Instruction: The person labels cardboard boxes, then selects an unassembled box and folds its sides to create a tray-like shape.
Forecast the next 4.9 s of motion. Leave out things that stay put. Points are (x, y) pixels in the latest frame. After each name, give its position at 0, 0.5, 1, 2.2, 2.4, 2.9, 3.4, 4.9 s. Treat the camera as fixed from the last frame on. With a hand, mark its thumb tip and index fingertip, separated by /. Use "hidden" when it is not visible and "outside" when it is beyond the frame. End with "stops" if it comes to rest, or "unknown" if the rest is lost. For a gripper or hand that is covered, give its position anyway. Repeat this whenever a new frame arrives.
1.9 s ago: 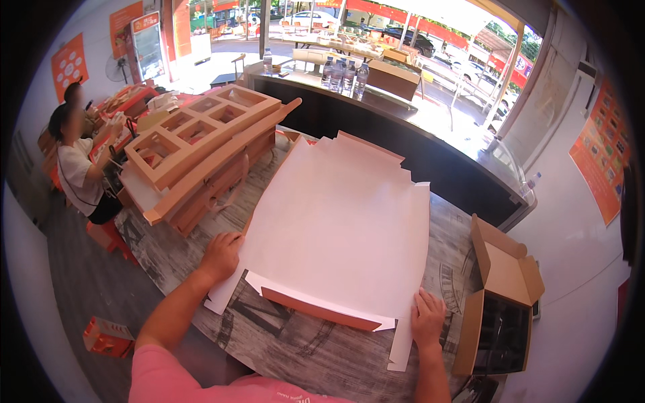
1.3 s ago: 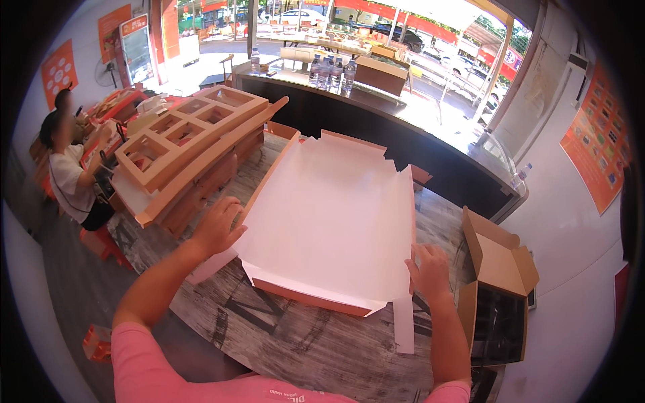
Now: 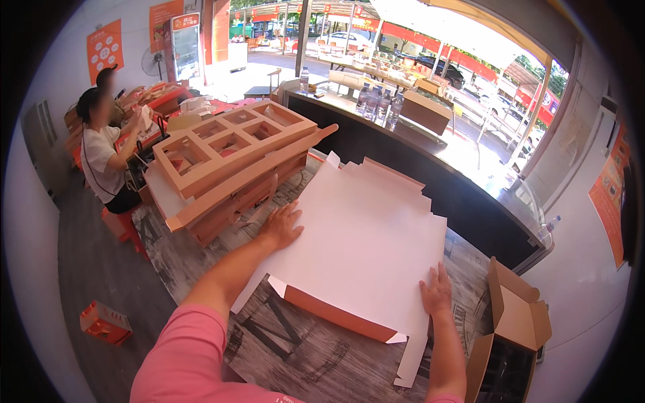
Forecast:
left hand: (302, 228)/(299, 210) (286, 209)/(283, 195) (231, 274)/(237, 260) (282, 278)/(288, 250) (283, 279)/(287, 253) (291, 285)/(293, 261) (294, 279)/(295, 261) (265, 280)/(280, 275)
right hand: (422, 283)/(435, 267) (447, 277)/(457, 265) (439, 347)/(445, 332) (408, 327)/(419, 308) (410, 326)/(419, 309) (392, 328)/(408, 310) (390, 325)/(399, 311) (408, 334)/(398, 322)

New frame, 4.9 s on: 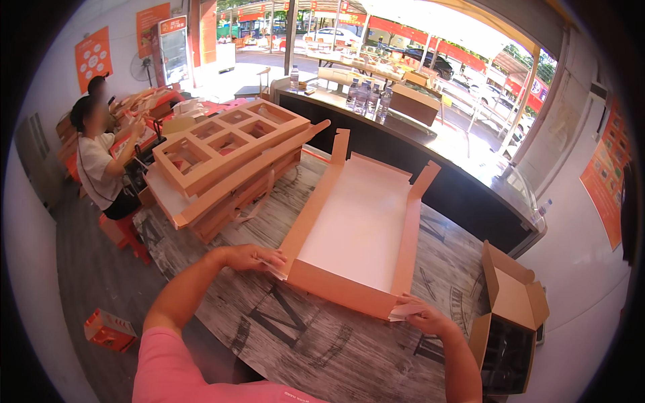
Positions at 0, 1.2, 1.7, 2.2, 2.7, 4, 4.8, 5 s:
orange and white cardboard tray blank: (358, 222) (355, 225) (359, 228) (362, 231) (362, 231) (351, 234) stops
left hand: (267, 272)/(281, 267) (281, 264)/(287, 259) (302, 263)/(313, 257) (309, 267)/(327, 260) (307, 271)/(327, 269) (295, 289)/(315, 283) (288, 298)/(292, 288) (294, 293)/(289, 286)
right hand: (408, 317)/(397, 306) (396, 302)/(392, 280) (385, 298)/(375, 282) (384, 297)/(371, 282) (379, 296)/(369, 282) (391, 316)/(390, 306) (394, 327)/(396, 305) (391, 322)/(395, 314)

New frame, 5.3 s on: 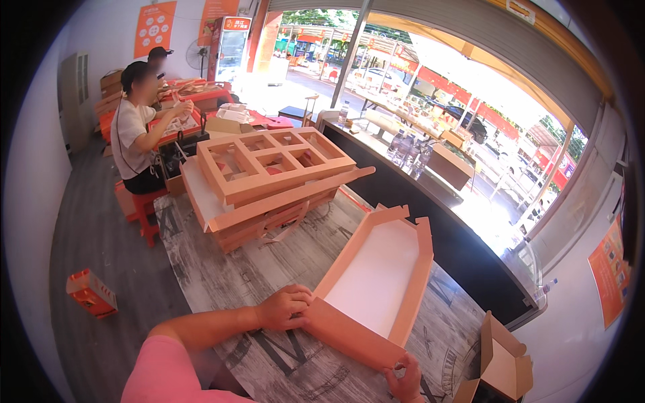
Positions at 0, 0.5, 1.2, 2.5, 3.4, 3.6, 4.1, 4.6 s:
orange and white cardboard tray blank: (375, 279) (373, 281) (372, 279) (369, 282) (366, 287) (366, 286) (364, 289) (361, 292)
left hand: (309, 321)/(301, 313) (314, 319)/(301, 312) (313, 326)/(310, 312) (312, 312)/(311, 311) (324, 348)/(322, 334) (327, 350)/(327, 338) (322, 355)/(319, 346) (329, 361)/(323, 352)
right hand: (384, 371)/(402, 355) (385, 367)/(396, 352) (385, 368)/(385, 357) (380, 369)/(384, 363) (368, 371)/(376, 360) (349, 360)/(358, 349) (337, 363)/(340, 352) (336, 364)/(344, 359)

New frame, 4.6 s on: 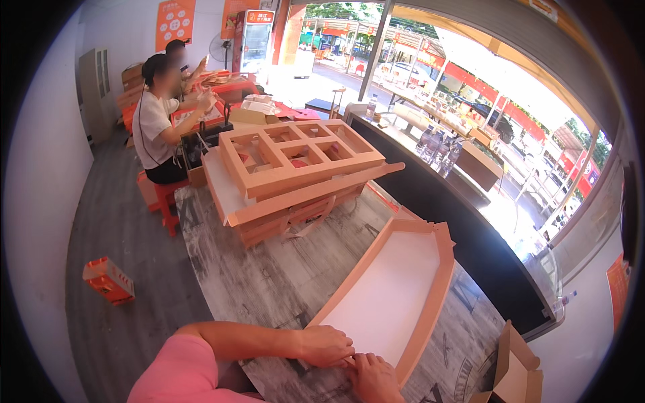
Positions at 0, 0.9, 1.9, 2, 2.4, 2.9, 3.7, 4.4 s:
orange and white cardboard tray blank: (385, 294) (391, 295) (394, 297) (389, 299) (390, 315) (398, 329) (388, 308) (394, 302)
left hand: (345, 364)/(340, 354) (343, 364)/(333, 351) (346, 357)/(349, 343) (341, 349)/(344, 336) (344, 352)/(353, 335) (320, 291)/(319, 289) (335, 324)/(345, 313) (329, 323)/(339, 320)
right hand: (353, 367)/(360, 363) (364, 373)/(371, 372) (373, 379)/(378, 372) (377, 387)/(379, 380) (416, 399)/(411, 393) (397, 379)/(409, 359) (360, 379)/(375, 379) (386, 379)/(386, 372)

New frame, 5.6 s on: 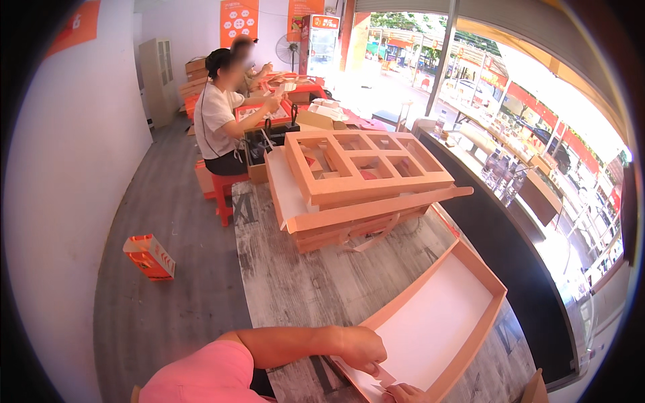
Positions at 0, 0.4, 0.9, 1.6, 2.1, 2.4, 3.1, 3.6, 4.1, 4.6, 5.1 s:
left hand: (374, 373)/(369, 362) (379, 369)/(382, 366) (378, 370)/(391, 371) (384, 370)/(391, 366) (385, 377)/(395, 367) (385, 378)/(395, 367) (382, 375)/(384, 371) (375, 377)/(372, 370) (373, 368)/(372, 365) (375, 364)/(387, 359) (379, 355)/(380, 352)
right hand: (388, 396)/(389, 392) (392, 387)/(394, 387) (395, 385)/(398, 383) (396, 386)/(398, 373) (397, 382)/(397, 380) (393, 382)/(395, 379) (391, 381)/(397, 384) (395, 384)/(394, 384) (398, 388)/(397, 381) (414, 397)/(412, 387) (415, 399)/(415, 388)

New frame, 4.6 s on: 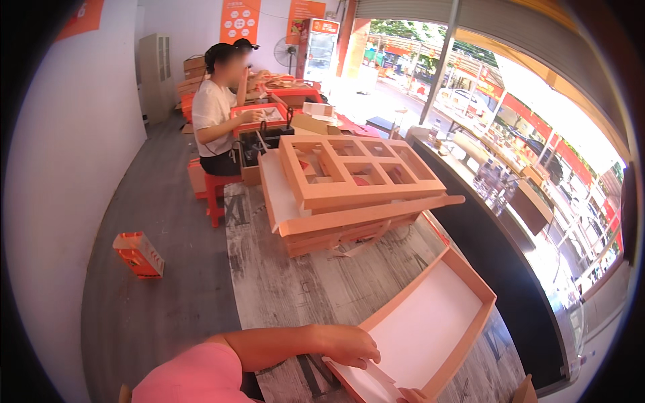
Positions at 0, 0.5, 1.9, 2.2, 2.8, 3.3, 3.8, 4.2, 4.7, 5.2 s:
left hand: (363, 367)/(374, 362) (366, 358)/(367, 355) (365, 366)/(358, 363) (366, 367)/(358, 363) (348, 352)/(346, 350) (349, 333)/(369, 277) (329, 315)/(359, 276) (339, 308)/(360, 284) (342, 306)/(361, 283) (333, 298)/(356, 273)
right hand: (402, 400)/(400, 390) (403, 402)/(403, 391) (380, 387)/(384, 375) (391, 388)/(389, 385) (390, 393)/(391, 383) outside/(487, 392) outside/(473, 394) outside/(461, 390) outside/(458, 386) outside/(470, 392)

